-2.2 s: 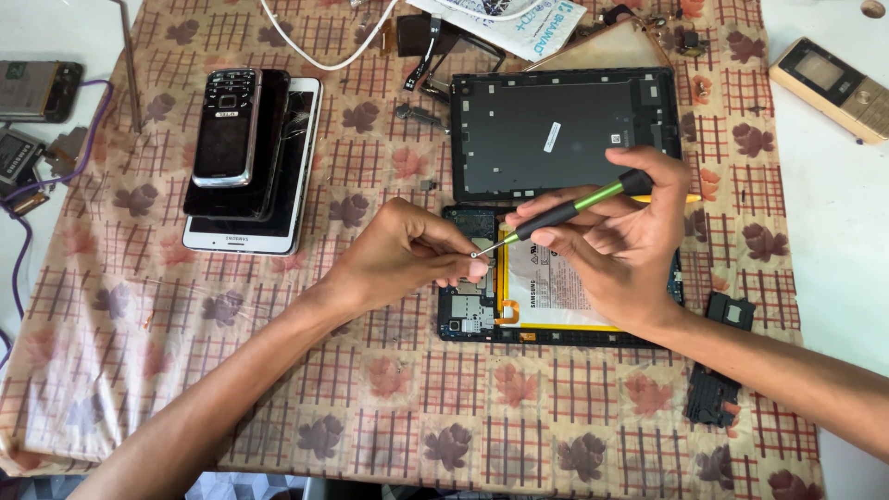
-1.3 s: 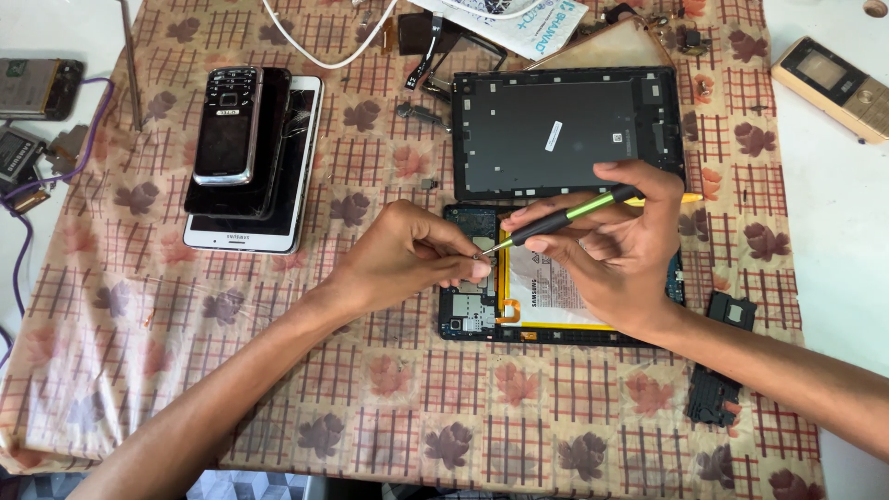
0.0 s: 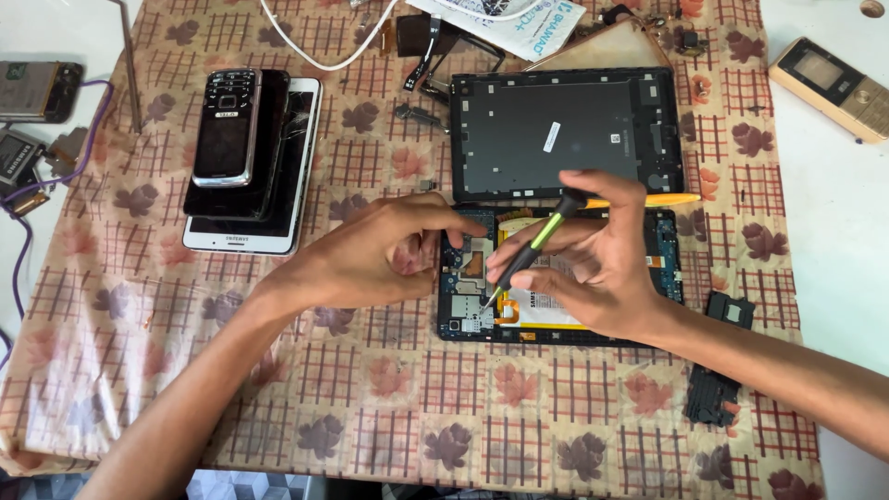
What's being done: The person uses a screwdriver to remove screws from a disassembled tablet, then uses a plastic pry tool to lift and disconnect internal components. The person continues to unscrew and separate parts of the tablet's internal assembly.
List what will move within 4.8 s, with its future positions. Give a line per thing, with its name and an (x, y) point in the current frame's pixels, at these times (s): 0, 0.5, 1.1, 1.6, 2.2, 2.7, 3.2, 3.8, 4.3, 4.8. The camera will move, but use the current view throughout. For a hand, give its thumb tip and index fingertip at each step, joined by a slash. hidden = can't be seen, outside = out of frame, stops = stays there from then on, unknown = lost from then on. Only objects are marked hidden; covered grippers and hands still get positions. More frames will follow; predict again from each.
green and black precision screwdriver: (536, 244) (521, 266) (517, 253) (517, 258) (491, 320) (492, 308) (487, 311) (490, 306) (498, 301) (500, 300)
left hand: (422, 279)/(481, 234) (428, 288)/(480, 235) (445, 308)/(483, 240) (444, 317)/(478, 241) (442, 318)/(481, 248) (442, 315)/(479, 255) (438, 321)/(479, 255) (443, 315)/(485, 256) (440, 323)/(479, 257) (440, 323)/(479, 256)
right hand: (522, 275)/(564, 182) (511, 293)/(541, 220) (510, 275)/(535, 192) (510, 282)/(536, 200) (492, 334)/(485, 338) (485, 339)/(506, 313) (483, 344)/(489, 315) (479, 317)/(453, 315) (465, 347)/(487, 300) (477, 339)/(502, 281)

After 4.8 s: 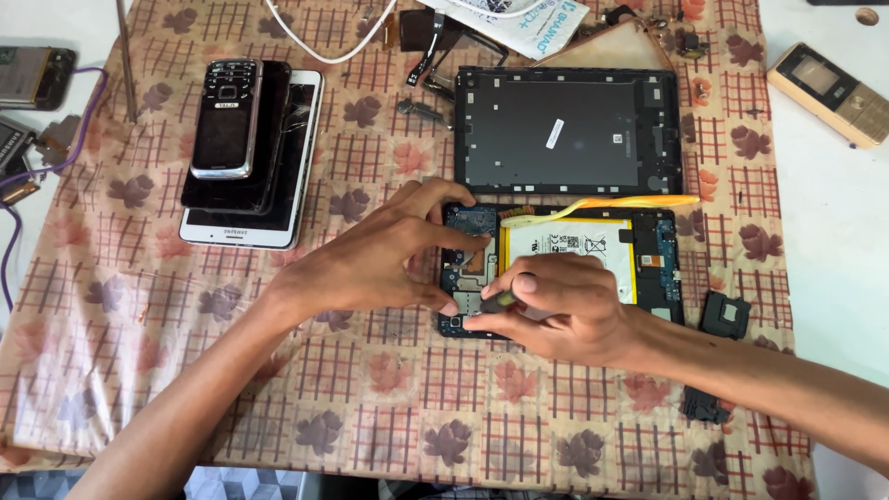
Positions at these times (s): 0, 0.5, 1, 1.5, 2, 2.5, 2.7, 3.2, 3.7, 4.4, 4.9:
green and black precision screwdriver: (504, 297) (491, 302) (491, 294) (501, 294) (502, 296) (494, 299) (509, 276) (513, 235) (507, 243) (513, 183) (520, 185)
left hand: (442, 319)/(482, 254) (437, 318)/(478, 255) (440, 314)/(478, 257) (443, 319)/(477, 266) (443, 320)/(475, 265) (442, 320)/(482, 256) (446, 319)/(481, 259) (442, 310)/(486, 216) (436, 303)/(483, 213) (443, 274)/(472, 204) (444, 283)/(461, 208)
right hand: (479, 336)/(510, 277) (472, 345)/(482, 325) (485, 320)/(492, 298) (480, 334)/(508, 278) (481, 336)/(496, 272) (469, 336)/(485, 297) (487, 311)/(515, 249) (501, 260)/(521, 195) (499, 267)/(513, 206) (495, 210)/(538, 131) (507, 206)/(541, 131)

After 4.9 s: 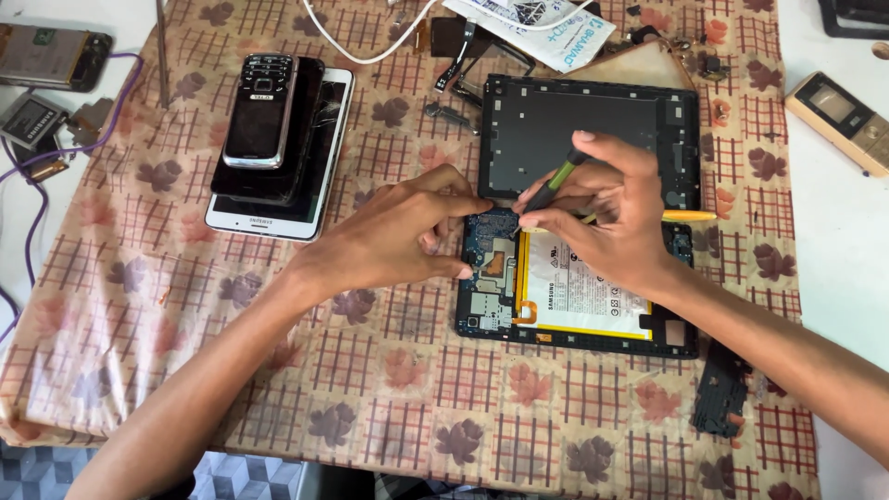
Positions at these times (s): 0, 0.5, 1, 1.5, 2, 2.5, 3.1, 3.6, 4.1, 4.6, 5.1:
green and black precision screwdriver: (550, 189) (545, 193) (546, 193) (541, 212) (532, 216) (540, 194) (541, 201) (527, 201) (535, 204) (518, 212) (531, 200)
right hand: (533, 209)/(579, 137) (530, 215)/(563, 141) (523, 224)/(565, 151) (514, 236)/(545, 170) (527, 250)/(550, 210) (533, 220)/(556, 157) (528, 237)/(553, 182) (519, 220)/(524, 166) (506, 235)/(543, 166) (517, 243)/(529, 195) (508, 228)/(531, 161)

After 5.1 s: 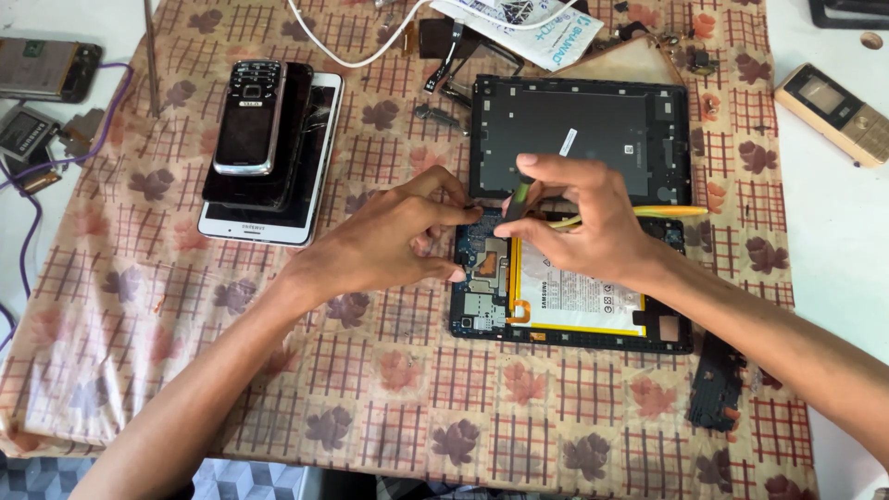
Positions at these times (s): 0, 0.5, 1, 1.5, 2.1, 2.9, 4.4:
green and black precision screwdriver: (518, 199) (512, 192) (524, 193) (516, 208) (529, 204) (605, 98) (568, 125)
right hand: (498, 227)/(516, 159) (523, 225)/(523, 165) (504, 223)/(535, 154) (513, 221)/(510, 173) (499, 236)/(539, 164) (570, 132)/(654, 35) (551, 168)/(580, 74)

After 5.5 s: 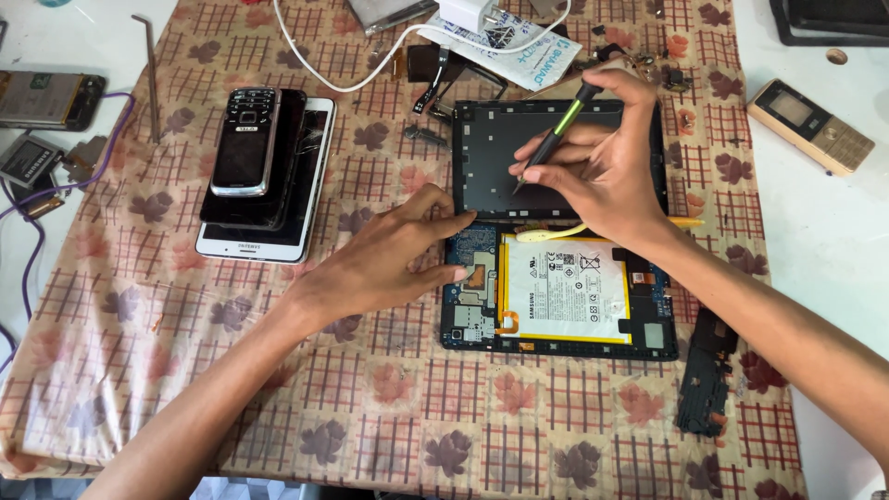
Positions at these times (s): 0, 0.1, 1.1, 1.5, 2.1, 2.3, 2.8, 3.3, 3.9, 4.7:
green and black precision screwdriver: (557, 133) (560, 129) (555, 138) (560, 135) (571, 127) (572, 128) (589, 108) (595, 103) (594, 100) (621, 79)
black plastic speaker cover strip: (707, 372) (707, 372) (707, 372) (707, 372) (707, 372) (707, 372) (707, 372) (707, 372) (707, 372) (703, 301)
left hand: (463, 280)/(469, 217) (465, 279)/(467, 219) (469, 277)/(479, 210) (465, 258)/(472, 220) (513, 230)/(509, 201) (513, 221)/(511, 207) (507, 211)/(514, 200) (537, 211)/(531, 213) (679, 449)/(688, 375) (658, 289)/(715, 280)
right hand: (536, 165)/(582, 87) (537, 164)/(584, 86) (535, 169)/(578, 88) (538, 167)/(589, 80) (543, 158)/(607, 74) (547, 164)/(608, 68) (559, 144)/(631, 52) (570, 138)/(633, 48) (570, 137)/(630, 42) (594, 105)/(705, 3)

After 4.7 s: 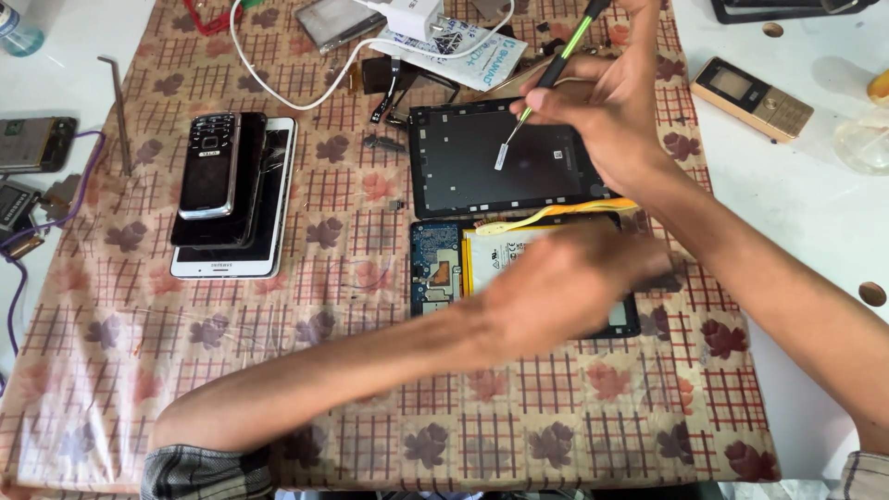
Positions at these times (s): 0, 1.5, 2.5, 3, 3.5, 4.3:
green and black precision screwdriver: (558, 67) (553, 73) (548, 78) (547, 77) (542, 83) (539, 84)
black plastic speaker cover strip: (653, 272) (609, 282) stops
left hand: (607, 265)/(657, 250) (595, 344)/(638, 220) (616, 331)/(620, 254) (627, 328)/(614, 253) (624, 326)/(610, 246) (628, 330)/(608, 247)
right hand: (535, 94)/outside (536, 107)/outside (531, 108)/(619, 2) (527, 109)/(591, 8) (521, 113)/(571, 23) (519, 120)/(565, 27)

